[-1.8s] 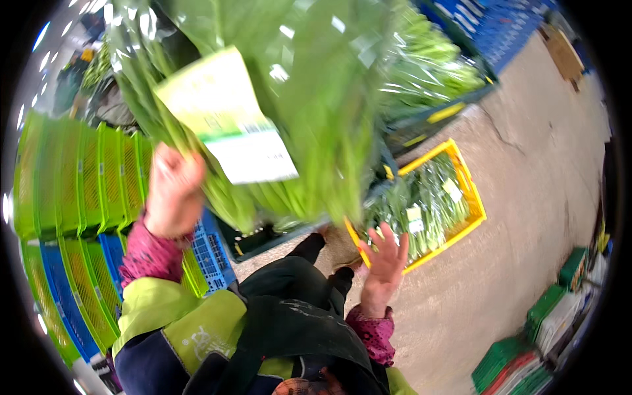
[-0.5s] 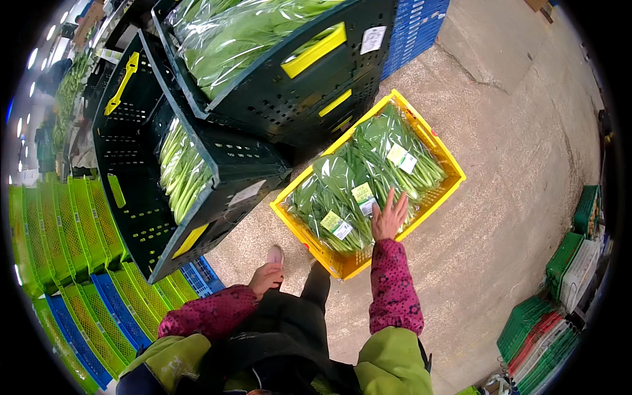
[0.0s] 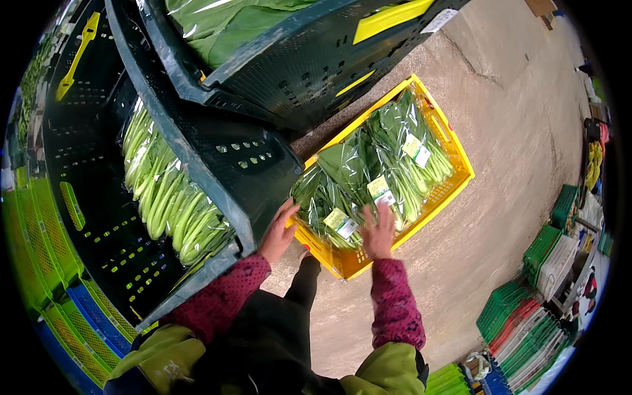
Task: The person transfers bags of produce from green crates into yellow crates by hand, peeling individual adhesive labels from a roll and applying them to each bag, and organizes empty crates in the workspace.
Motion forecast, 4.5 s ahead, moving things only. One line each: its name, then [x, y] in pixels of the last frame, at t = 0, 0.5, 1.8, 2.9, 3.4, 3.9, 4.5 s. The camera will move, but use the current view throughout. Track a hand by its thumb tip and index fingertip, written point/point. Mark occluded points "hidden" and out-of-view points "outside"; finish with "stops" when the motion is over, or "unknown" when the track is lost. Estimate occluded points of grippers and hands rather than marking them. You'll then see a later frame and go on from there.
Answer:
left hand: [294, 226]/[297, 208] [326, 204]/[331, 179] [213, 316]/[213, 310] [106, 172]/[110, 167] [137, 34]/[143, 25] [178, 0]/outside [135, 1]/outside
right hand: [364, 227]/[368, 206] [387, 144]/[389, 123] [218, 314]/[220, 306] [50, 182]/[42, 161] [49, 98]/[50, 80] [73, 68]/[77, 53] [74, 63]/[76, 55]

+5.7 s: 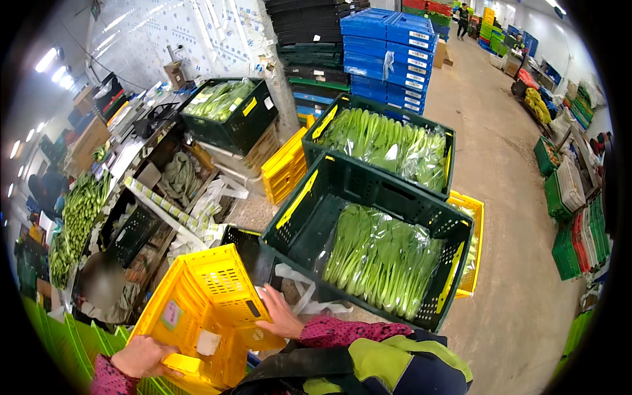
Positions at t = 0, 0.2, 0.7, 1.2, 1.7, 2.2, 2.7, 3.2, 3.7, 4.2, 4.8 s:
yellow folding crate: [202, 321] [235, 358] [309, 383] [414, 373] [499, 306] [477, 266] [469, 276] [461, 287] [463, 277] [464, 275] [468, 266]
left hand: [180, 374]/[174, 358] outside outside outside [520, 323]/[521, 324] [477, 205]/[480, 206] [490, 265]/[493, 260] [463, 330]/[454, 335] [458, 330]/[450, 330] [465, 325]/[457, 323] [469, 316]/[460, 312]
right hand: [257, 321]/[260, 287] [301, 353]/[311, 325] [360, 368]/[361, 355] [450, 368]/[449, 363] [527, 317]/[525, 313] [520, 253]/[516, 259] [504, 244]/[510, 237] [463, 266]/[462, 258] [483, 223]/[480, 211] [478, 225]/[476, 210] [495, 209]/[497, 204]

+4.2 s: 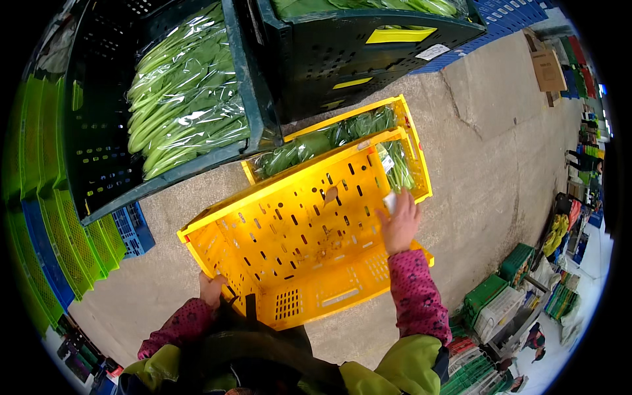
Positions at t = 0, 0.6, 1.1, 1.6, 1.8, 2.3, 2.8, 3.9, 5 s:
yellow folding crate: [304, 232] [324, 234] [358, 190] [353, 186] [342, 187] [316, 194] [329, 194] [340, 198] [363, 198]
left hand: [226, 281]/[225, 267] [234, 280]/[233, 262] [280, 226]/[281, 214] [280, 212]/[265, 189] [275, 215]/[261, 193] [244, 229]/[252, 226] [279, 254]/[265, 231] [284, 254]/[264, 220] [175, 247]/[177, 243]
right hand: [386, 207]/[405, 188] [430, 224]/[441, 224] [448, 201]/[470, 191] [391, 244]/[397, 237] [384, 249]/[390, 242] [350, 212]/[372, 206] [393, 252]/[408, 253] [371, 255]/[385, 253] [371, 188]/[396, 178]

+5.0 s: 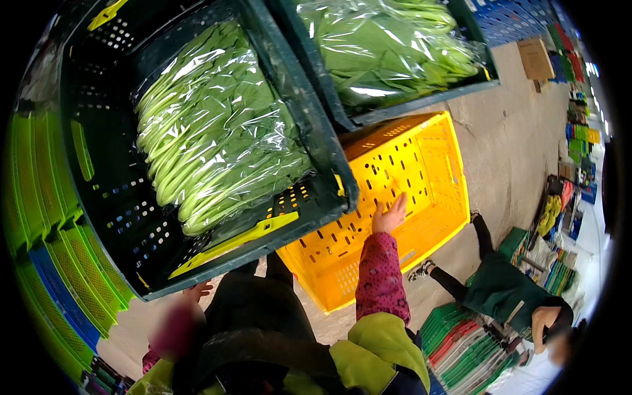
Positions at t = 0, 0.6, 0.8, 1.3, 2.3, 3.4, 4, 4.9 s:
clear bag of leafy greens: hidden hidden hidden [95, 94] [196, 74] [111, 36] hidden [85, 335]
clear bag of leafy greens: hidden hidden hidden hidden [259, 176] [249, 153] [260, 163] [447, 255]
left hand: [204, 280]/[204, 275] [147, 254]/[151, 246] [117, 228]/[120, 221] [73, 107]/[82, 93] [190, 50]/[187, 43] [102, 24]/[115, 10] unknown
right hand: [382, 204]/[403, 195] [356, 303]/[366, 299] [282, 296]/[300, 287] [174, 144]/[185, 130] [249, 163]/[275, 174] [245, 151]/[247, 153] [209, 132]/[227, 135] [465, 352]/[468, 334]

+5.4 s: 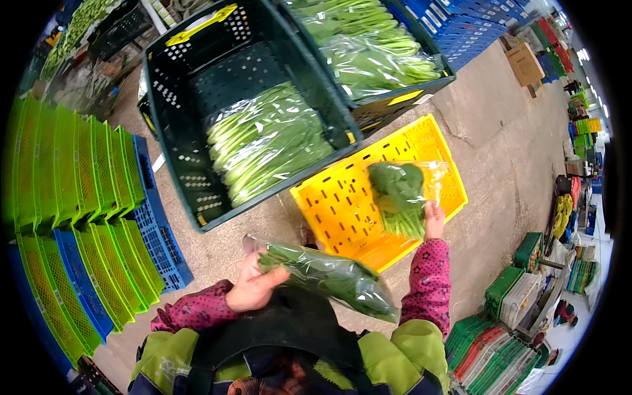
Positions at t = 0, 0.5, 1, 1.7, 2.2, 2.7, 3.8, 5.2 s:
clear bag of leafy greens: [324, 278] [406, 235] [355, 200] [360, 198] [373, 194] [368, 195] [380, 188] [380, 188]
clear bag of leafy greens: [401, 196] [397, 181] [399, 173] [399, 178] [405, 178] [407, 171] stops
clear bag of leafy greens: [259, 123] [259, 123] [259, 123] [259, 123] [259, 123] [259, 123] [259, 123] [100, 108]
clear bag of leafy greens: hidden hidden hidden hidden hidden hidden [273, 114] [265, 158]
left hand: [286, 271]/[292, 255] [382, 242]/[385, 232] [338, 196]/[329, 199] [353, 209]/[349, 210] [359, 187]/[357, 189] [342, 187]/[329, 188] [261, 150]/[277, 145] [33, 136]/[34, 125]
right hand: [427, 202]/[425, 200] [419, 179]/[416, 177] [408, 194]/[410, 190] [415, 184]/[420, 178] [427, 186]/[430, 186] [401, 149]/[411, 140] [392, 185]/[394, 179] [315, 133]/[311, 132]

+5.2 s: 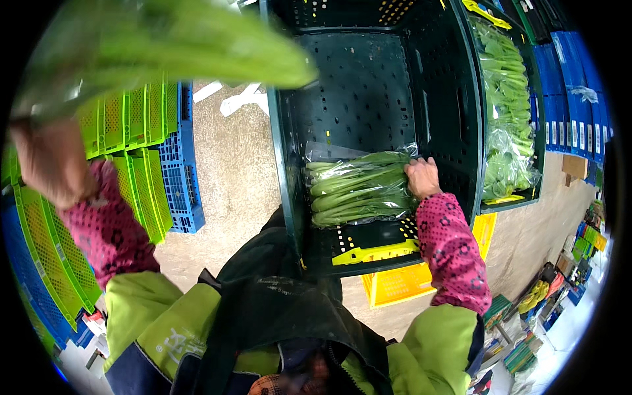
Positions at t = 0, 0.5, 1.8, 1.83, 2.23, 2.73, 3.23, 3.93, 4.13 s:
clear bag of leafy greens: [158, 49] [142, 165] [271, 279] [269, 276] [209, 307] [182, 195] [365, 68] stops
clear bag of leafy greens: [360, 181] [351, 118] [394, 245] [391, 241] [382, 230] [391, 240] hidden hidden hidden
clear bag of leafy greens: [357, 209] [357, 209] [357, 209] [357, 209] [357, 209] [357, 209] [357, 209] [379, 170] [387, 157]
right hand: [415, 176]/[411, 172] [386, 112]/[411, 98] [404, 260]/[403, 251] [400, 257]/[399, 247] [389, 242]/[398, 235] [412, 261]/[413, 255] [453, 261]/[459, 254] [424, 240]/[428, 233] [427, 237]/[430, 231]

